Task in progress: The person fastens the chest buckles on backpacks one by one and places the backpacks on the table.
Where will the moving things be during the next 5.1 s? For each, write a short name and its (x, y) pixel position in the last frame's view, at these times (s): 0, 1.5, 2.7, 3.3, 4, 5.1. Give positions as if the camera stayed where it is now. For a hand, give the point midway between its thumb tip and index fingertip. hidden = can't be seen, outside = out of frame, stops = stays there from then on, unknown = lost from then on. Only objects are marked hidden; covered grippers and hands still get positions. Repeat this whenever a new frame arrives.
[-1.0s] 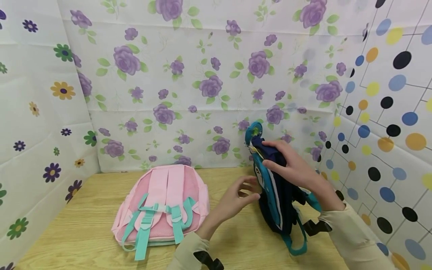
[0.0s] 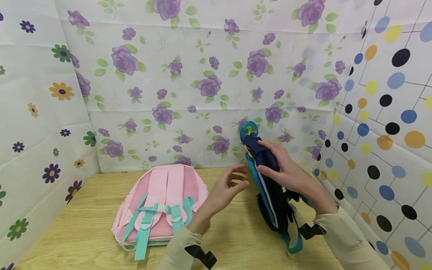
navy and teal backpack: (271, 187) (260, 188) (247, 196) (251, 197) stops
left hand: (244, 173) (220, 163) (204, 184) (208, 195) (219, 195) (242, 189)
right hand: (255, 154) (235, 171) (241, 182) (253, 182) (263, 184) (274, 192)

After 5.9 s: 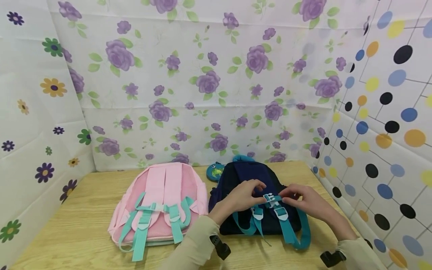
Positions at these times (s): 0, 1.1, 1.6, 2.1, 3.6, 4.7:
left hand: (262, 191) (262, 192) (252, 187) (246, 194) stops
right hand: (277, 195) (275, 200) (271, 199) (269, 200) (257, 202) (259, 199)

